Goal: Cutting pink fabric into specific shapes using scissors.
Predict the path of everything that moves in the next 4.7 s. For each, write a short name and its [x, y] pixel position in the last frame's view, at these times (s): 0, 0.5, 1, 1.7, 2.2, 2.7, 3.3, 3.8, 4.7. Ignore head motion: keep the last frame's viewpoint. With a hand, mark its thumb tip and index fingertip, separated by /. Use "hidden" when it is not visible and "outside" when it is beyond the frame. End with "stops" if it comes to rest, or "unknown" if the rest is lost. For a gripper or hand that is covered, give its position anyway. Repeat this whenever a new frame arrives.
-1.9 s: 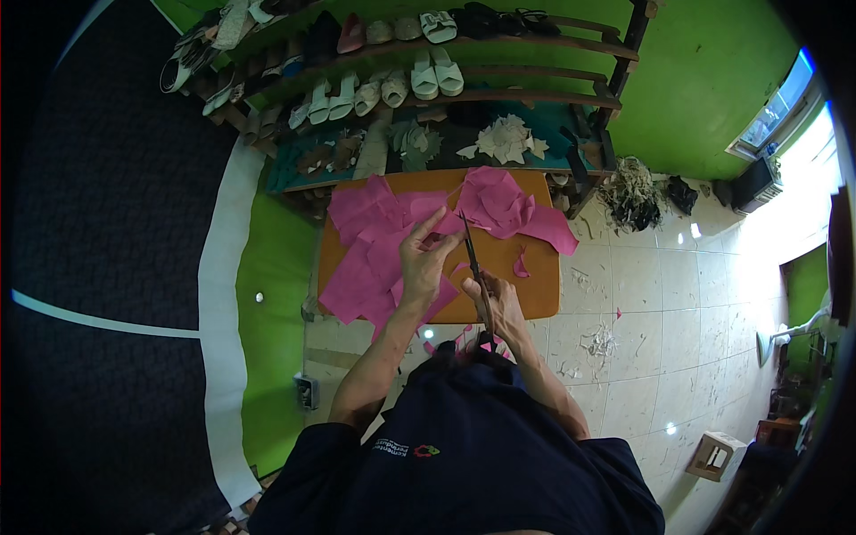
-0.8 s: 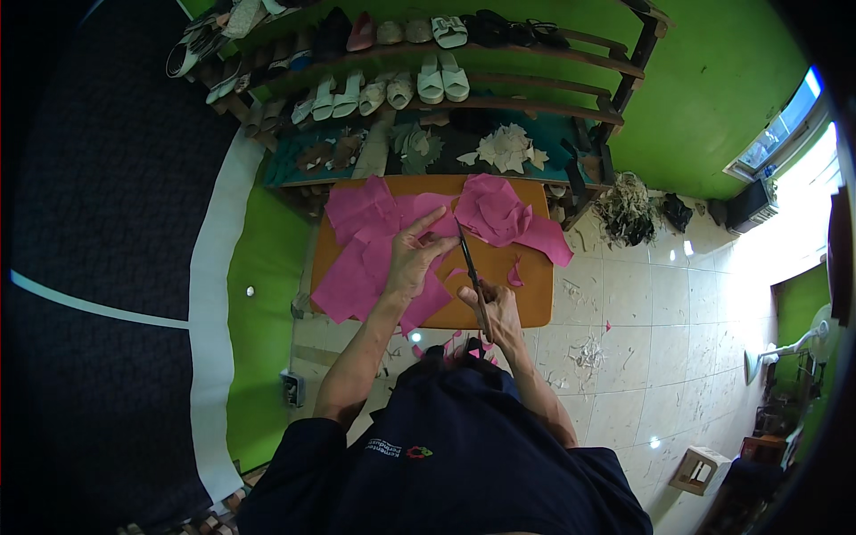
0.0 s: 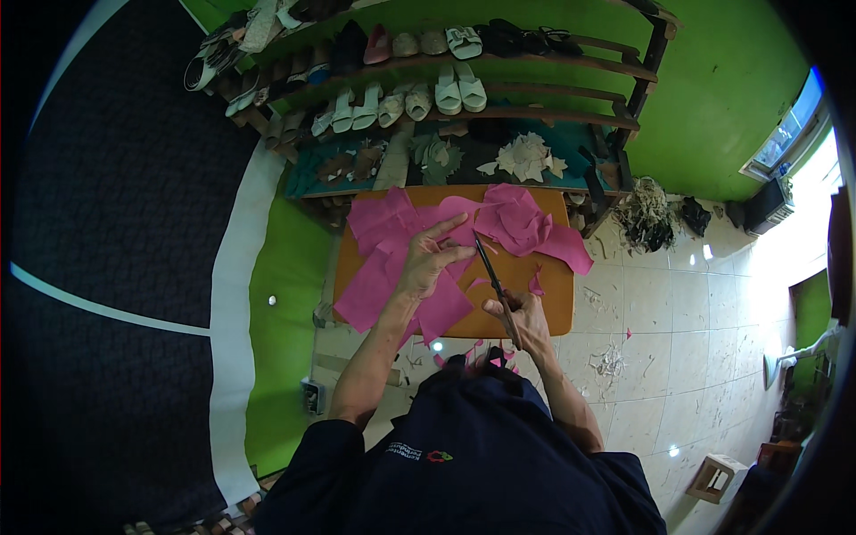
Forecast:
curved pink fabric strip: [463, 222] [464, 222] [472, 227] [487, 249] [488, 250] [487, 246] [483, 251] stops
left hand: [470, 254]/[466, 218] [462, 252]/[464, 218] [465, 265]/[472, 227] [464, 264]/[477, 237] [468, 262]/[477, 236] [469, 261]/[474, 233] [470, 263]/[482, 232] [472, 264]/[483, 234] [469, 256]/[471, 227]

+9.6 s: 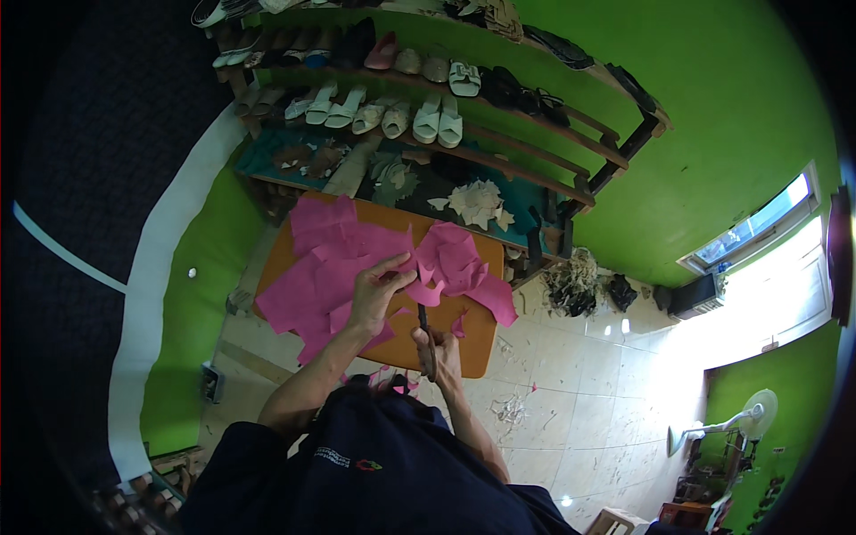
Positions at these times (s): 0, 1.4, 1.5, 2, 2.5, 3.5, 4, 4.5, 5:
long metal scissors: [424, 321] [429, 315] [429, 317] [433, 327] [440, 360] [484, 400] [488, 403] [470, 383] [416, 334]
curved pink fabric strip: [420, 288] [416, 308] [417, 310] [413, 326] [416, 347] [429, 366] hidden hidden hidden
small pink fabric scrap: [459, 326] [459, 326] [459, 326] [459, 326] [459, 326] [459, 326] [460, 324] [423, 383] hidden
left hand: [414, 279]/[410, 254] [410, 291]/[412, 269] [410, 292]/[413, 270] [410, 308]/[420, 290] [414, 334]/[427, 316] [433, 393]/[435, 375] [460, 358]/[457, 332] [423, 383]/[425, 379] [320, 319]/[317, 314]
right hand: [412, 330]/[422, 347] [418, 325]/[429, 345] [418, 327]/[429, 348] [423, 336]/[425, 350] [431, 367]/[429, 385] [476, 400]/[469, 422] [481, 402]/[473, 425] [460, 384]/[463, 409] [405, 347]/[416, 353]

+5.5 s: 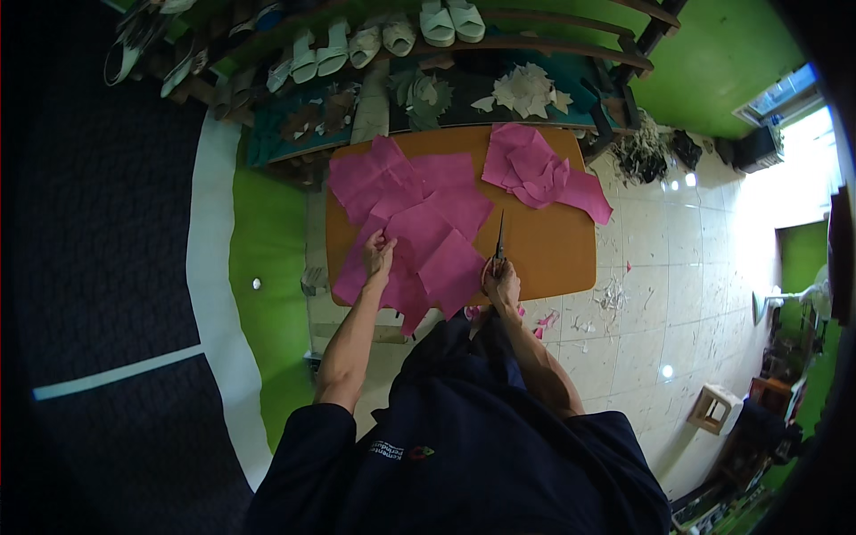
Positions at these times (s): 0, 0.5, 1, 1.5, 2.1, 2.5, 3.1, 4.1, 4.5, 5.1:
long metal scissors: [499, 250] [519, 248] [535, 277] [484, 312] [486, 302] [481, 302] [473, 310] [472, 312] [479, 283] [480, 269]
creased pink fabric sheet: [439, 255] [455, 255] [497, 254] [494, 255] [494, 261] [497, 267] [495, 270] [501, 269] [501, 257] [508, 254]
left hand: [397, 240]/[383, 230] [415, 233]/[405, 234] [462, 271]/[451, 251] [461, 284]/[459, 261] [457, 288]/[459, 263] [462, 290]/[464, 265] [455, 292]/[456, 274] [460, 300]/[461, 276] [456, 285]/[462, 260] [422, 259]/[432, 239]
right hand: [489, 271]/[498, 270] [512, 269]/[518, 270] [524, 292]/[531, 297] [482, 320]/[487, 342] [480, 304]/[481, 313] [470, 321]/[471, 311] [468, 328]/[468, 331] [468, 317]/[464, 328] [487, 288]/[473, 312] [473, 274]/[467, 294]

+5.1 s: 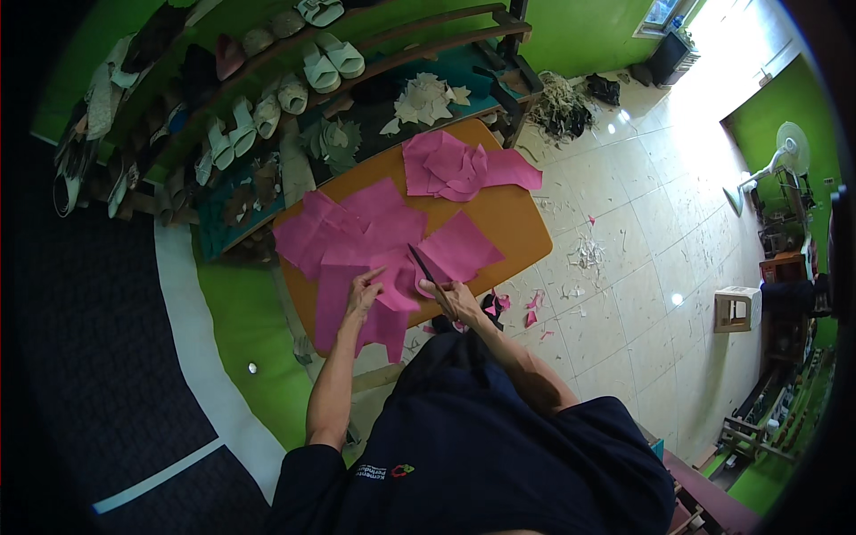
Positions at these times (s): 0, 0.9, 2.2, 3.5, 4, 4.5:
long metal scissors: [429, 277] [467, 302] [466, 297] [458, 300] [460, 311] [462, 306]
creased pink fabric sheet: [451, 253] [447, 249] [449, 255] [453, 262] [452, 266] [460, 268]
left hand: [378, 291]/[380, 270] [440, 294]/[432, 280] [442, 283]/[433, 264] [435, 293]/[429, 273] [439, 297]/[432, 280] [446, 301]/[439, 278]
right hand: [424, 284]/[430, 305] [468, 315]/[477, 333] [470, 309]/[480, 327] [466, 316]/[467, 318] [471, 329]/[459, 308] [467, 328]/[459, 304]

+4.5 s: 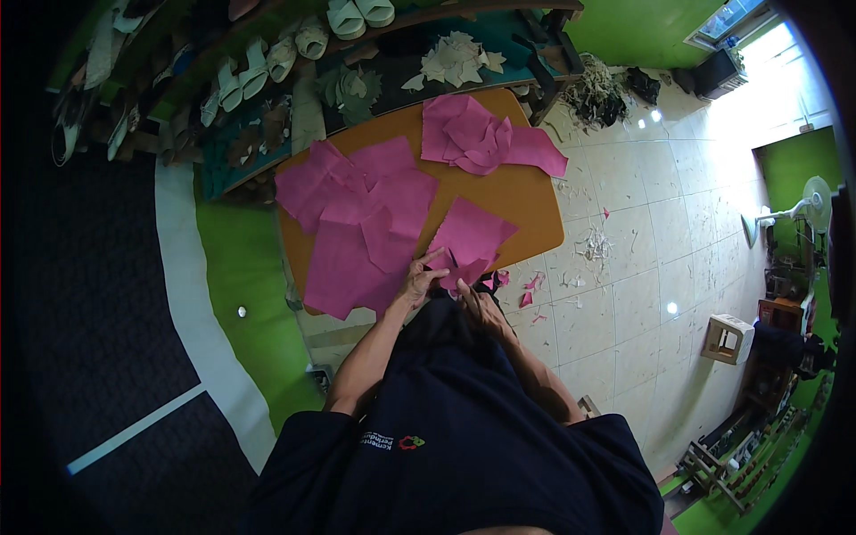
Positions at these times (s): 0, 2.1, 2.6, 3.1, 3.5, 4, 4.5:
long metal scissors: [463, 282] [494, 274] [494, 275] [494, 285] [489, 271] stops
creased pink fabric sheet: [468, 242] [465, 228] [474, 223] [475, 229] [480, 237] stops
left hand: [447, 275]/[444, 248] [466, 266]/[459, 255] [465, 248]/[457, 237] [466, 252]/[456, 236] [474, 265]/[465, 245] stops
right hand: [463, 306]/[460, 280] [491, 285]/[482, 287] [494, 289]/[484, 288] [498, 300]/[504, 318] [493, 283]/[499, 304] [496, 283]/[495, 302] [496, 276]/[489, 295]

